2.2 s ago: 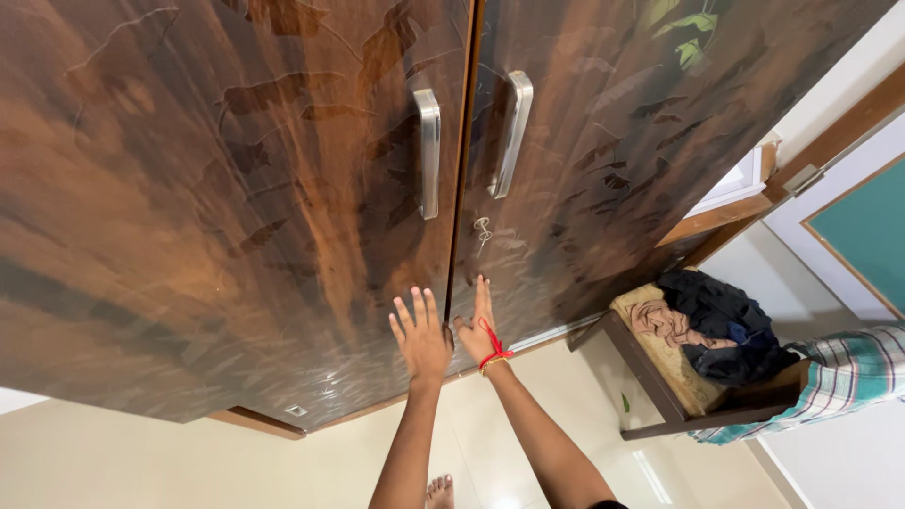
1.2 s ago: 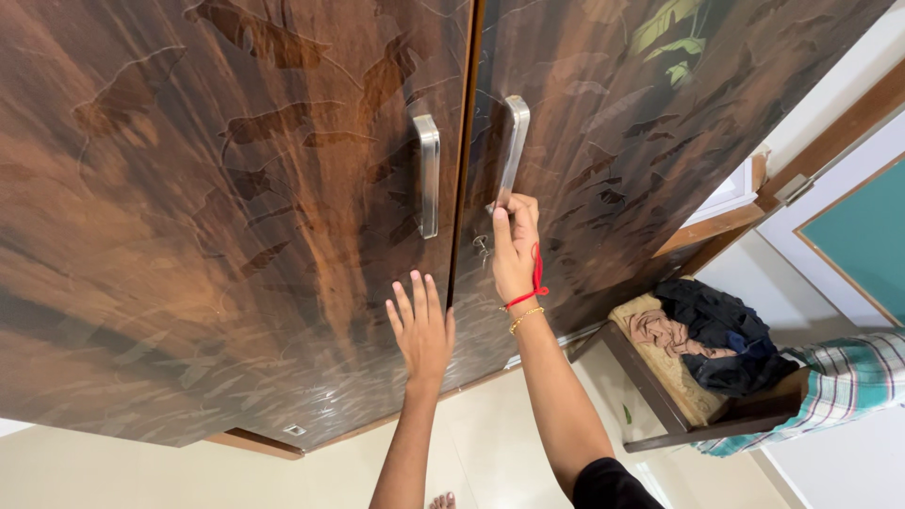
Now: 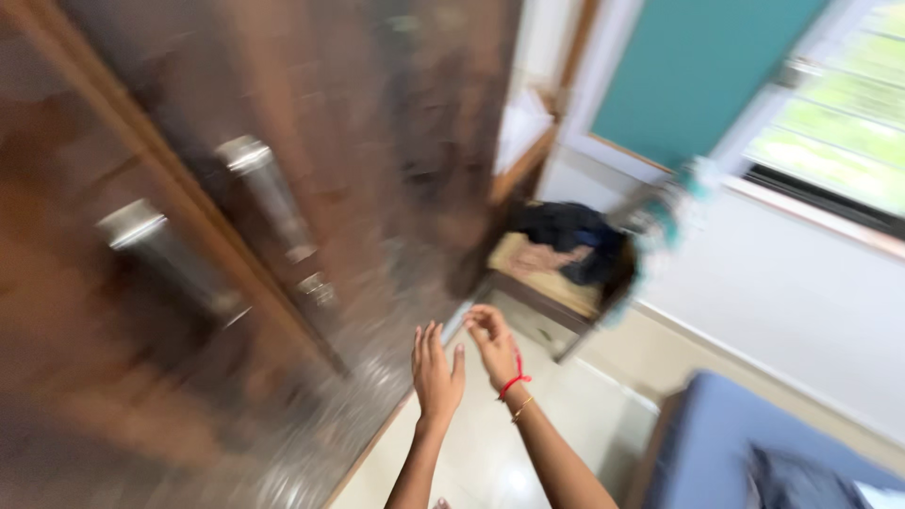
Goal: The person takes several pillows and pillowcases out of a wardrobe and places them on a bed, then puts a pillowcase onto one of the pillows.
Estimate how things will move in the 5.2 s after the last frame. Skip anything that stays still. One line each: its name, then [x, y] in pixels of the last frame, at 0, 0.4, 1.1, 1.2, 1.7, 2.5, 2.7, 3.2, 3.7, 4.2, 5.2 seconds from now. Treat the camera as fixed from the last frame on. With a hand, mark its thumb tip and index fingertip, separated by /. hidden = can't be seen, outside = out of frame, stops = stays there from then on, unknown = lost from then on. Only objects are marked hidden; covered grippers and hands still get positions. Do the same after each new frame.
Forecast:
left hand: [459, 349]/[437, 326] [603, 421]/[603, 401] outside outside outside outside outside outside outside outside outside
right hand: [468, 325]/[471, 312] [613, 415]/[607, 404] outside outside outside outside outside outside outside outside outside

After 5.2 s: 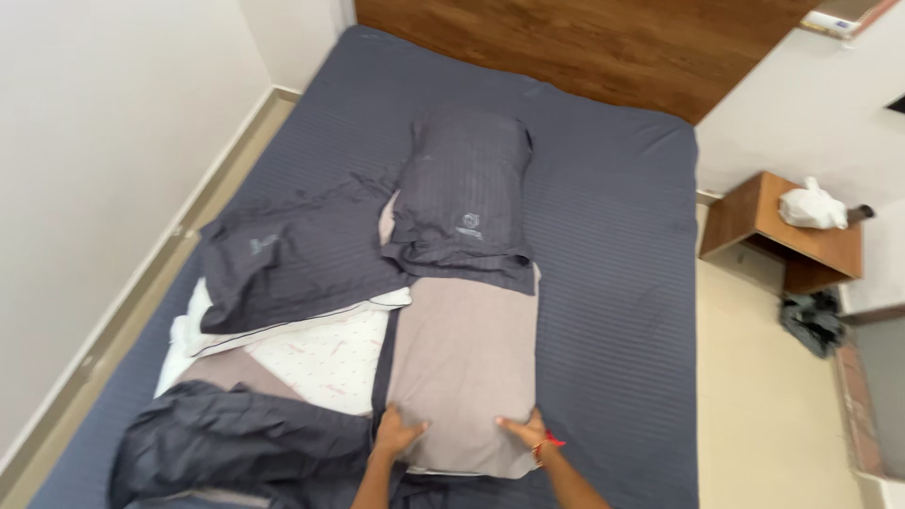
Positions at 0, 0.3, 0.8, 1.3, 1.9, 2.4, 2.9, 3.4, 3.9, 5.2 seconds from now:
pillow with beige pillowcase: [464, 370] [458, 382] [535, 507] [539, 341] [537, 326] stops
white pillow with dark grey logo pillowcase: [297, 266] [297, 266] [297, 266] [297, 266] [297, 266] [297, 266] [297, 266] [297, 266] [202, 335] [234, 232]
white dotted pillow: [318, 365] [318, 365] [318, 365] [318, 365] [318, 365] [257, 489] [250, 469] outside outside outside
dark grey pillowcase: [240, 450] [240, 450] [240, 450] [240, 450] [240, 450] outside [294, 450] outside outside outside
dusty pink pillowcase: [233, 373] [233, 373] [233, 373] [233, 373] [233, 373] [209, 438] outside outside outside outside
left hand: [430, 419]/[390, 388] [437, 434]/[390, 413] outside/[456, 507] [471, 418]/[444, 387] outside outside [304, 506]/outside outside outside outside
right hand: [493, 410]/[531, 397] [497, 426]/[507, 426] outside [599, 430]/[635, 415] [390, 491]/[414, 429] outside [356, 423]/[395, 383] outside [289, 413]/[255, 354] [325, 298]/[320, 272]

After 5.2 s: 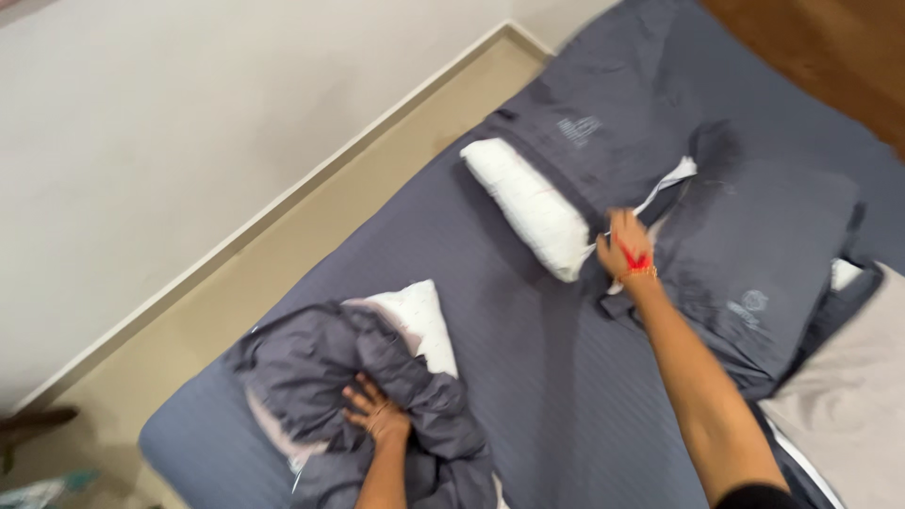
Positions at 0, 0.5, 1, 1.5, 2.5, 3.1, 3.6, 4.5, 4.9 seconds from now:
white pillow with dark grey logo pillowcase: [587, 141] [568, 131] stops
white dotted pillow: [389, 382] [379, 407] [428, 332] [436, 301] [434, 320] [438, 329] [434, 330] [443, 369] [441, 359]
dark grey pillowcase: [361, 403] [369, 415] [404, 361] [451, 287] [444, 298] [447, 312] [440, 306] [447, 331] [449, 325]
dusty pink pillowcase: [276, 424] [256, 466] [321, 344] [381, 233] [363, 213] [366, 228] [360, 215] [320, 245] [314, 247]
left hand: [402, 407]/[381, 378] [420, 425]/[384, 361] [379, 342]/[306, 322] [457, 371]/[428, 280] [461, 382]/[425, 314] [465, 388]/[427, 320] [470, 389]/[428, 325] [477, 411]/[440, 347] [477, 403]/[443, 338]
right hand: [596, 242]/[606, 216] [424, 406]/[446, 370] [461, 338]/[493, 307] [454, 338]/[477, 258] [455, 361]/[477, 290] [457, 366]/[479, 293] [460, 368]/[477, 297] [470, 392]/[488, 317] [472, 385]/[492, 312]

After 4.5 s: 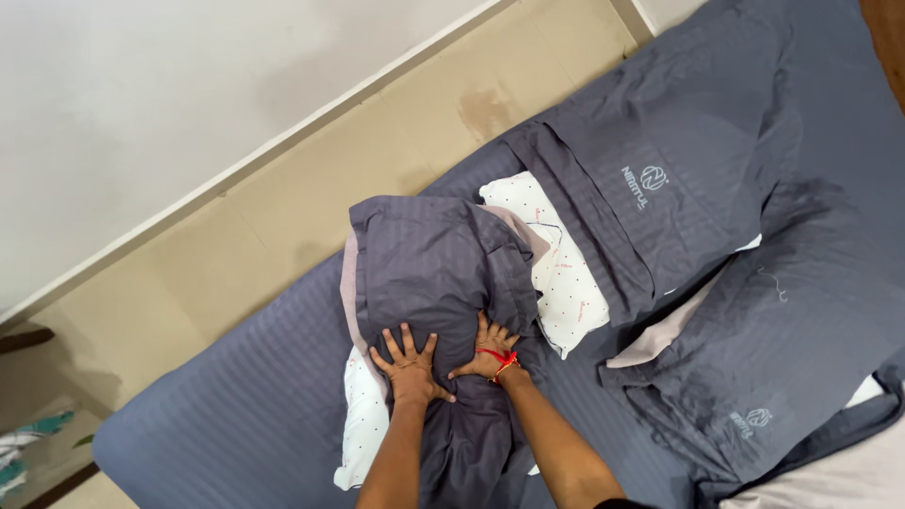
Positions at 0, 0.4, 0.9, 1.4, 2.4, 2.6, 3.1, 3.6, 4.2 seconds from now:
white dotted pillow: [431, 361] [422, 350] [425, 362] [396, 411] [397, 506] outside outside stops
dark grey pillowcase: [445, 332] [440, 327] [437, 339] [415, 397] outside outside outside [557, 408] outside
dusty pink pillowcase: [351, 290] [359, 285] [362, 302] [356, 282] [360, 253] [357, 269] [363, 305] [412, 283] [402, 309]
left hand: [453, 404]/[432, 333] [454, 397]/[438, 326] [464, 407]/[444, 343] [449, 412]/[433, 334] [353, 354]/[340, 329] [363, 368]/[348, 340] [362, 362]/[350, 353] [314, 320]/[315, 315] [322, 373]/[307, 347]
right hand: [449, 379]/[485, 310] [452, 373]/[491, 307] [458, 385]/[494, 318] [449, 381]/[491, 315] [512, 388]/[525, 378] [488, 405]/[504, 395] [421, 384]/[427, 375] [673, 393]/[681, 391] [469, 403]/[483, 381]

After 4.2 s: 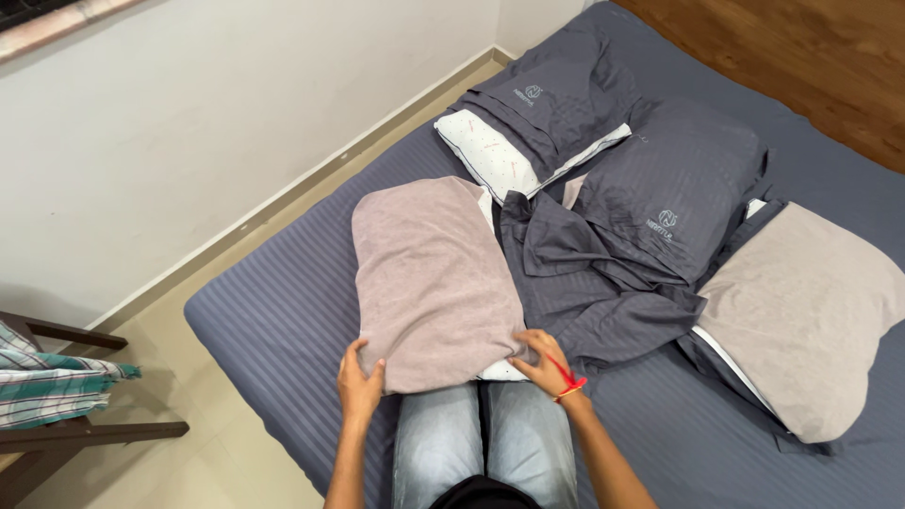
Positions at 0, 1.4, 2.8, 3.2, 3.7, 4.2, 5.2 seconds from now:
dusty pink pillowcase: [431, 286] [421, 286] [370, 360] [356, 360] [365, 378] [370, 384] [352, 388]
left hand: [382, 359]/[364, 340] [412, 376]/[408, 342] [414, 360]/[390, 345] [404, 362]/[397, 358] [394, 384]/[381, 391] [372, 400]/[364, 386] [393, 373]/[404, 388]
right hand: [518, 356]/[523, 334] [455, 367]/[447, 363] [442, 351]/[448, 330] [438, 375]/[424, 370] [400, 347]/[390, 339] [401, 340]/[405, 325] [398, 400]/[401, 397]

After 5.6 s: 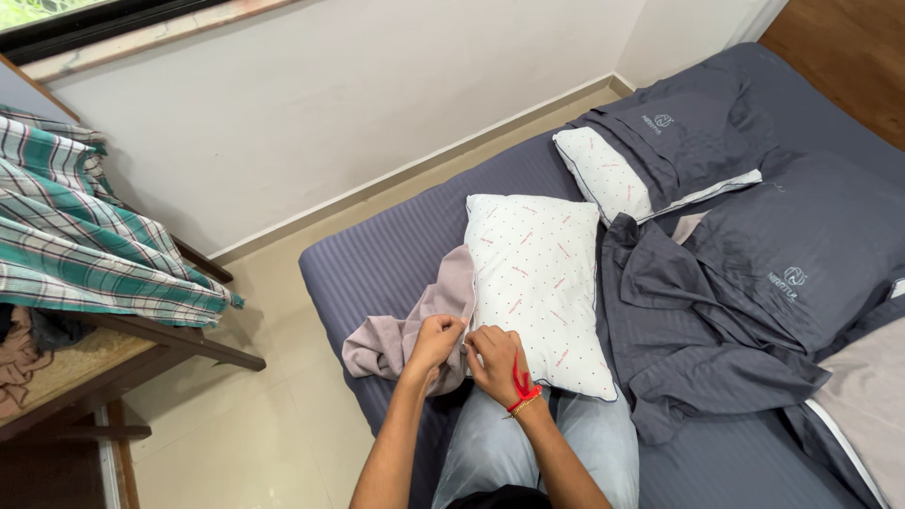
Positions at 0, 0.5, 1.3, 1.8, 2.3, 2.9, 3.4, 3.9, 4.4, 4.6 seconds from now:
dusty pink pillowcase: [417, 328] [417, 326] [418, 324] [414, 324] [418, 332] [416, 344] [396, 361] [390, 360] [408, 273] [436, 188]
left hand: [466, 318]/[466, 334] [483, 326]/[474, 337] [480, 309]/[469, 330] [461, 324]/[451, 333] [349, 352]/[354, 344] [352, 348]/[352, 343] [306, 392]/[301, 382] [294, 401]/[285, 394] [346, 237]/[340, 225] [345, 184]/[341, 161]
right hand: [468, 347]/[469, 345] [480, 342]/[481, 339] [486, 339]/[492, 343] [486, 322]/[481, 303] [502, 272]/[495, 268] [474, 295]/[469, 287] [490, 305]/[480, 284] [476, 318]/[464, 306] [500, 201]/[494, 193] [564, 158]/[568, 146]

